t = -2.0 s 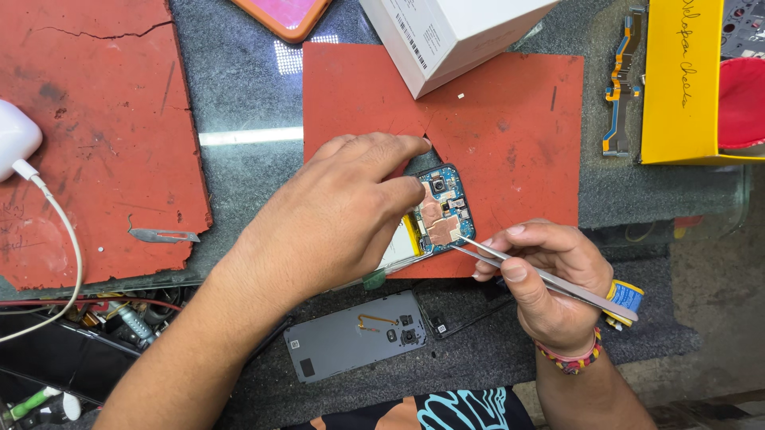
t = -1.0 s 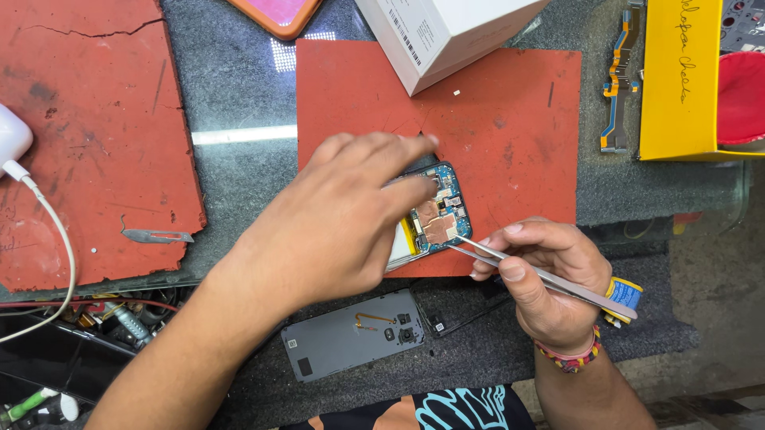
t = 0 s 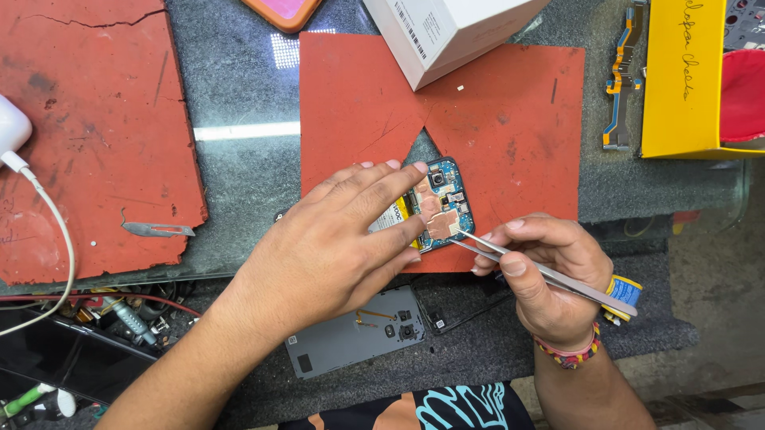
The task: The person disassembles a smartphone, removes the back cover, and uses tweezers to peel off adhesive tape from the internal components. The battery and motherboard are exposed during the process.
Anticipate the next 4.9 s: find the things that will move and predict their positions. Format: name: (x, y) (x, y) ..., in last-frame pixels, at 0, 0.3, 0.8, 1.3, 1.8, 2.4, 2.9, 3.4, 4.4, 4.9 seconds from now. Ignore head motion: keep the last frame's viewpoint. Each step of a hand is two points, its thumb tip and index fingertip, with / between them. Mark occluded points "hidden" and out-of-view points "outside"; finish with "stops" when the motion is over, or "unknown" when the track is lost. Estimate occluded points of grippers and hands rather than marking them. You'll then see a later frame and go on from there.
metal tweezers: (545, 274) (546, 273) (548, 274) (558, 274) (584, 265) (510, 246) (500, 220) (499, 220) (497, 243) (534, 255)
left hand: (415, 260)/(422, 220) (415, 255)/(433, 216) (401, 258)/(450, 223) (406, 278)/(415, 226) (363, 292)/(357, 250) (365, 284)/(360, 244) (366, 276)/(361, 240) (366, 275)/(360, 240) stops
right hand: (513, 256)/(515, 231) (514, 257)/(517, 231) (516, 258)/(519, 231) (566, 272)/(527, 235) (621, 249)/(571, 257) (476, 257)/(488, 229) (468, 240)/(490, 220) (464, 240)/(486, 219) (473, 249)/(477, 230) (525, 241)/(516, 243)

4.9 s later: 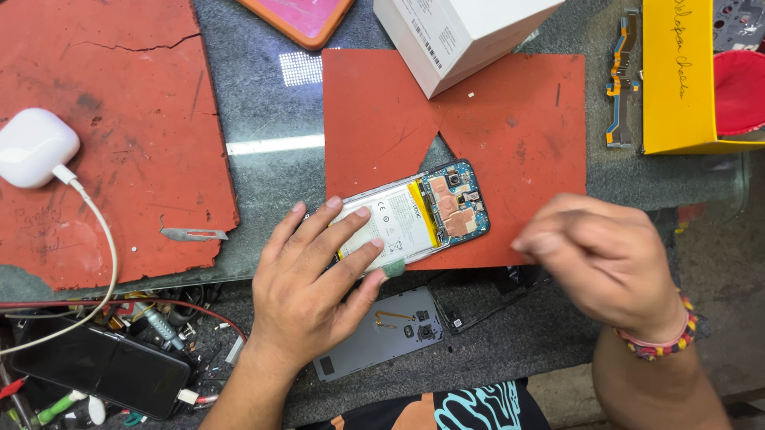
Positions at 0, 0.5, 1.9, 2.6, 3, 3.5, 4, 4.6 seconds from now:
metal tweezers: (546, 252) (588, 263) (540, 301) (535, 298) (539, 299) (541, 298) (585, 288) (544, 242)
right hand: (538, 237)/(528, 241) (537, 247)/(575, 251) (486, 269)/(514, 286) (486, 270)/(503, 285) (487, 269)/(512, 283) (488, 265)/(513, 281) (545, 244)/(545, 239) (490, 236)/(493, 211)

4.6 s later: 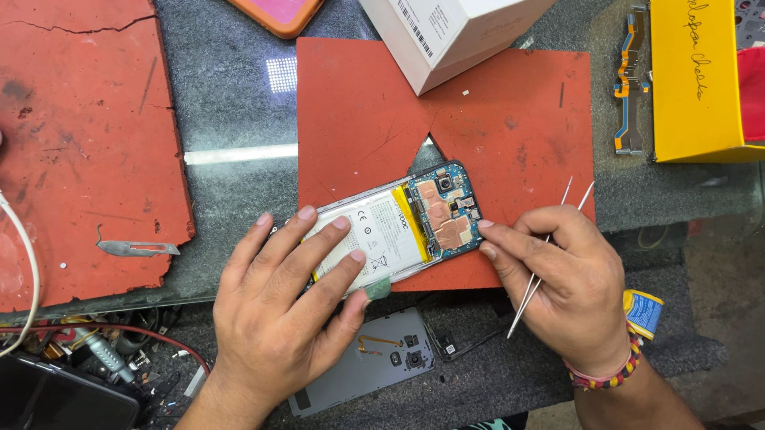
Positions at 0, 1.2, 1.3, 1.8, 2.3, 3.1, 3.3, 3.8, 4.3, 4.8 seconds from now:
metal tweezers: (545, 258) (525, 260) (524, 259) (521, 265) (527, 269) (526, 266) (528, 266) (519, 274) (518, 280) (506, 276)
right hand: (486, 251)/(490, 223) (479, 240)/(487, 227) (477, 240)/(486, 228) (474, 244)/(481, 236) (483, 239)/(492, 231) (470, 253)/(476, 235) (476, 253)/(480, 231) (467, 254)/(475, 242) (471, 236)/(478, 232) (458, 267)/(467, 252)

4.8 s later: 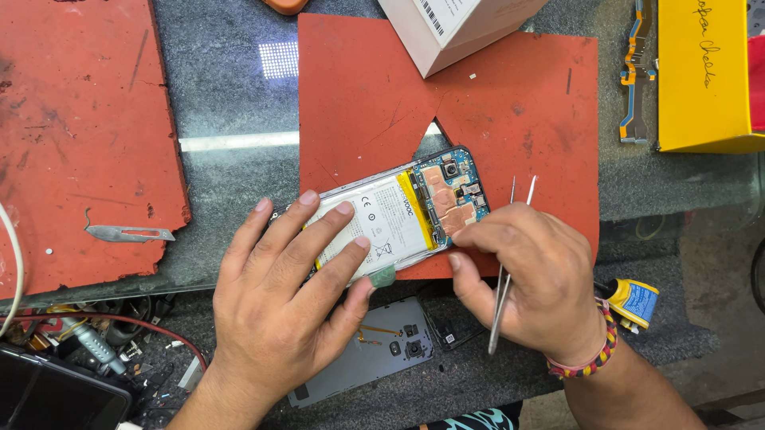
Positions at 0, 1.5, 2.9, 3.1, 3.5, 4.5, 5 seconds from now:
metal tweezers: (507, 265) (516, 264) (520, 267) (526, 267) (589, 281) (543, 308) (552, 297)
left hand: (367, 281)/(362, 245) (407, 252)/(448, 214) (391, 274)/(445, 219) (380, 295)/(413, 242) (378, 296)/(377, 248) (387, 297)/(387, 250) (387, 295)/(389, 250)
right hand: (458, 257)/(468, 241) (473, 251)/(478, 244) (474, 253)/(478, 243) (477, 252)/(486, 238) (607, 260)/(550, 258) (496, 287)/(525, 297) (497, 277)/(517, 273)

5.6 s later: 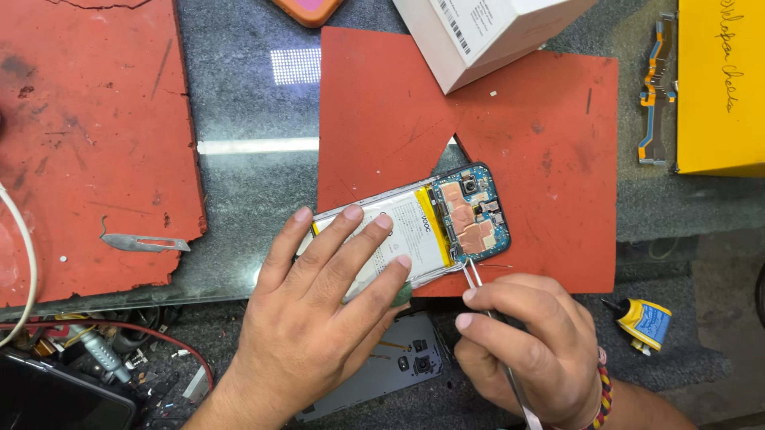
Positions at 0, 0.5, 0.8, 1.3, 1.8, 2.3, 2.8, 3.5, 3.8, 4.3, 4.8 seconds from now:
metal tweezers: (501, 348) (552, 340) (602, 314) (580, 294) (574, 307) (522, 353) (470, 352) (463, 345) (501, 353) (593, 298) (623, 249)
right hand: (464, 316)/(470, 315) (503, 304)/(530, 293) (538, 285)/(567, 277) (526, 277)/(553, 240) (508, 278)/(585, 223) (468, 307)/(485, 299) (443, 316)/(449, 302) (432, 328)/(454, 306) (456, 318)/(479, 311) (555, 262)/(595, 239) (574, 234)/(623, 215)

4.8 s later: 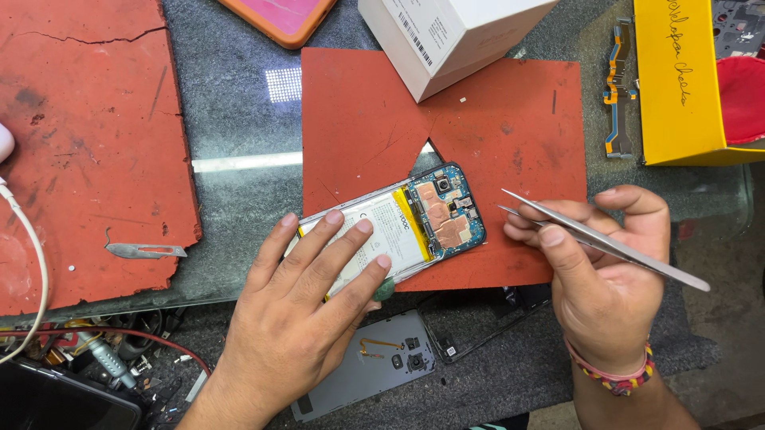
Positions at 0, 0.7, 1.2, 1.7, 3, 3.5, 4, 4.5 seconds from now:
metal tweezers: (601, 241) (543, 305) (539, 313) (464, 343) (449, 336) (453, 336) (464, 335) (479, 335)
left hand: (373, 302)/(383, 261) (357, 308)/(372, 271) (360, 306)/(376, 269) (363, 306)/(372, 267) (414, 258)/(404, 213) (424, 269)/(409, 209) (423, 263)/(405, 206) (420, 269)/(406, 209)
right hand: (555, 229)/(599, 208) (490, 295)/(535, 247) (482, 297)/(506, 260) (443, 327)/(432, 310) (424, 320)/(421, 310) (432, 328)/(424, 311) (429, 313)/(433, 304) (439, 304)/(445, 301)

